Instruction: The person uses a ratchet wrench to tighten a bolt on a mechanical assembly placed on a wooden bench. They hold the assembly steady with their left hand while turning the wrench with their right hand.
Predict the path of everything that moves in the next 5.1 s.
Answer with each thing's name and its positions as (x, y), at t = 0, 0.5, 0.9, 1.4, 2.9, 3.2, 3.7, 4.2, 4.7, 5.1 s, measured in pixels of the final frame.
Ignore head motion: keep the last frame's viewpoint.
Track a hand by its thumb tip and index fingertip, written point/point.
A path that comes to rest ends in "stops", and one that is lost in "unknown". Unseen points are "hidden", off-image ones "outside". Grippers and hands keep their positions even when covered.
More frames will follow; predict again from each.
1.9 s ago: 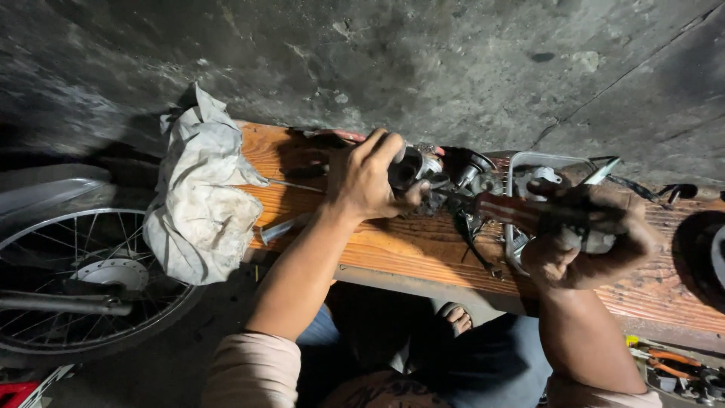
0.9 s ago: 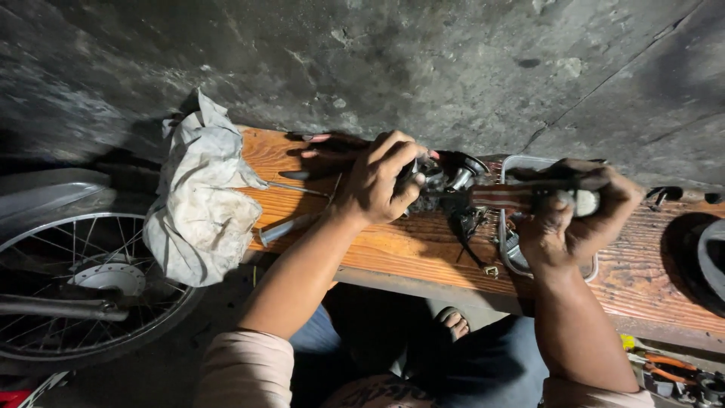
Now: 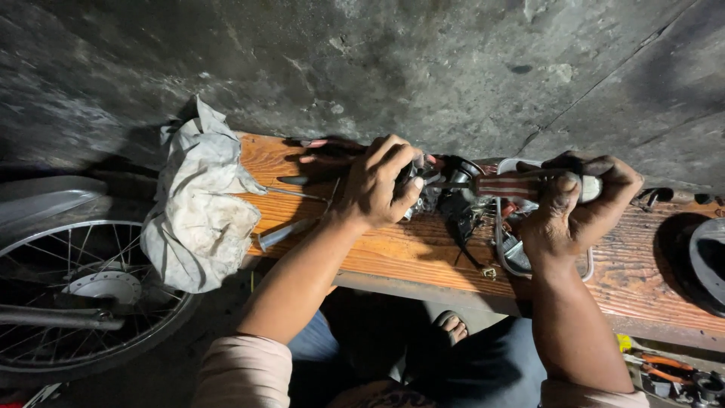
screwdriver with stars-and-stripes handle: (521, 186) (520, 188) (520, 185) (522, 178) (525, 166) (525, 171) stops
left hand: (421, 180)/(422, 163) (422, 180)/(422, 161) (420, 180)/(422, 163) (424, 179)/(418, 163) (429, 174)/(421, 163) (427, 173)/(418, 165) (431, 175)/(423, 165) (431, 171)/(453, 154) stops
right hand: (577, 179)/(590, 176) (579, 181)/(590, 177) (578, 172)/(589, 173) (571, 150)/(566, 166) (563, 154)/(571, 147) (557, 180)/(586, 157) (571, 173)/(587, 136) (576, 167)/(584, 133) (575, 173)/(589, 137) (566, 186)/(593, 137)

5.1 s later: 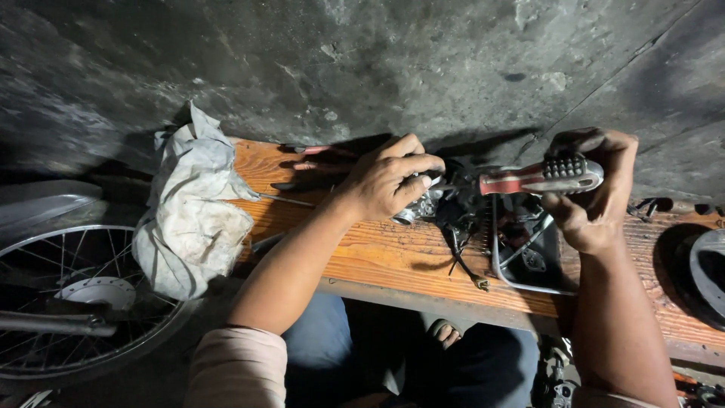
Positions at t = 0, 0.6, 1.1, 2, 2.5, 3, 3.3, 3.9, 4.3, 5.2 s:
right hand: (557, 197)/(586, 148) (565, 180)/(577, 148) (568, 175)/(582, 144) (556, 187)/(576, 146) (563, 188)/(583, 145) (561, 187)/(575, 147) (550, 200)/(584, 156) (577, 190)/(576, 150) (560, 192)/(589, 152) (554, 170)/(579, 149)

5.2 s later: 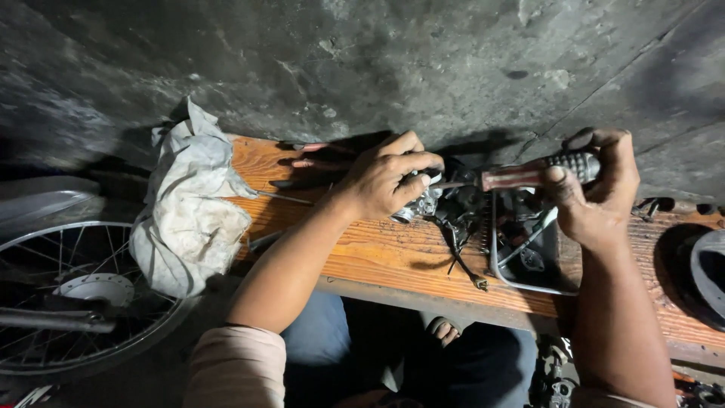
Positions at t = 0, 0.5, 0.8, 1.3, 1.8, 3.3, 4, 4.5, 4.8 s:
right hand: (557, 169)/(582, 147) (567, 187)/(601, 149) (564, 188)/(597, 150) (559, 187)/(588, 148) (556, 188)/(586, 158) (563, 179)/(582, 153) (565, 180)/(585, 157) (551, 193)/(588, 149) (573, 191)/(577, 151)

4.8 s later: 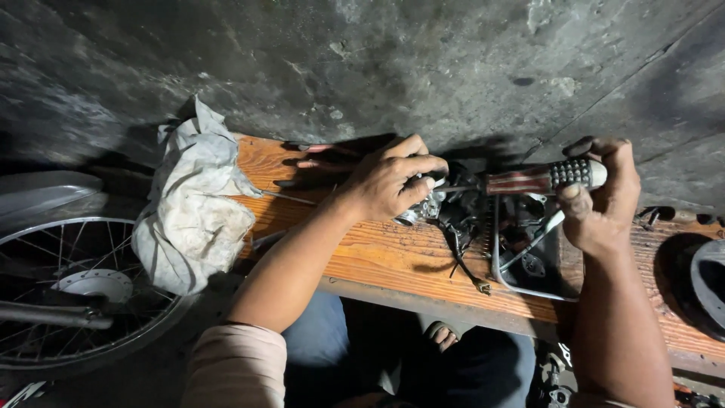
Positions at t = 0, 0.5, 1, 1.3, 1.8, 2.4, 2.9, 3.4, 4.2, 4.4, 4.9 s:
screwdriver with stars-and-stripes handle: (528, 180) (528, 183) (528, 181) (539, 181) (552, 180) (545, 184) (540, 189) (534, 190) (532, 203) (532, 207) (528, 196)
left hand: (428, 183)/(445, 167) (429, 182)/(444, 165) (427, 183)/(444, 168) (429, 182)/(444, 168) (428, 183)/(444, 171) (424, 191)/(443, 185) (425, 193)/(440, 187) (423, 193)/(442, 186) stops
right hand: (577, 197)/(581, 158) (575, 181)/(582, 157) (554, 179)/(573, 157) (570, 182)/(593, 159) (587, 172)/(619, 161) (574, 178)/(601, 162) (570, 189)/(597, 169) (559, 188)/(591, 169) (554, 218)/(581, 189) (549, 223)/(575, 196) (550, 203)/(591, 175)

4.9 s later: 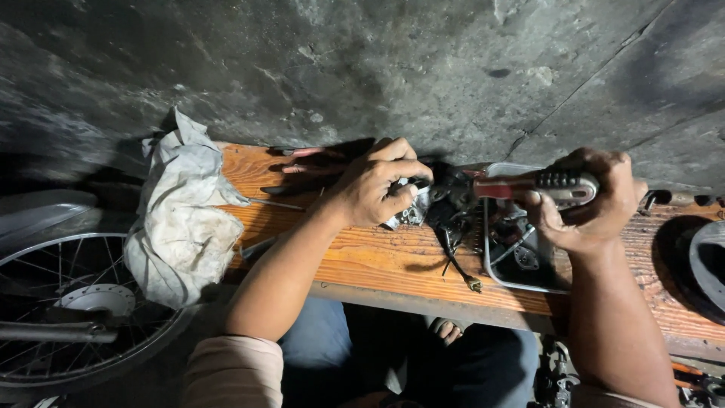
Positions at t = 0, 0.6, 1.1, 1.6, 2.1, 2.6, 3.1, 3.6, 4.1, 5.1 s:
screwdriver with stars-and-stripes handle: (517, 188) (516, 192) (516, 191) (507, 206) (504, 224) (506, 217) (503, 220) (507, 224) stops
right hand: (539, 195)/(580, 163) (539, 201)/(552, 174) (532, 205)/(562, 171) (525, 233)/(547, 202) (526, 253)/(593, 196) (527, 245)/(558, 198) (521, 246)/(535, 218) (540, 259)/(570, 211) (539, 248)/(596, 199) (537, 252)/(566, 214)

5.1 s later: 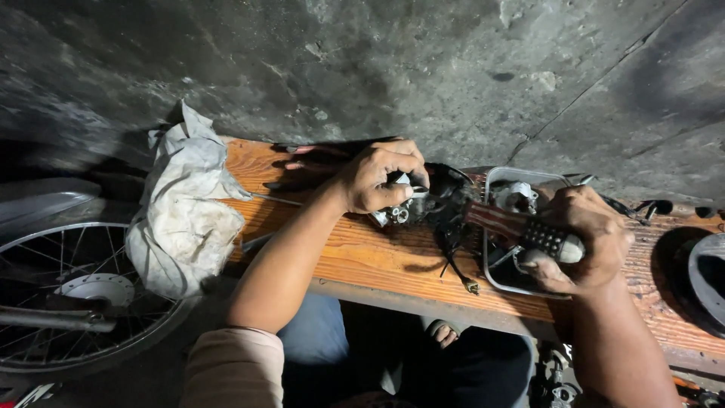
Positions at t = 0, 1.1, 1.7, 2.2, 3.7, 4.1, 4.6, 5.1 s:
right hand: (535, 257)/(564, 220) (530, 254)/(575, 214) (518, 243)/(532, 216) (516, 264)/(538, 211) (522, 256)/(568, 204) (536, 253)/(594, 213) (529, 251)/(585, 223) (532, 250)/(583, 208)

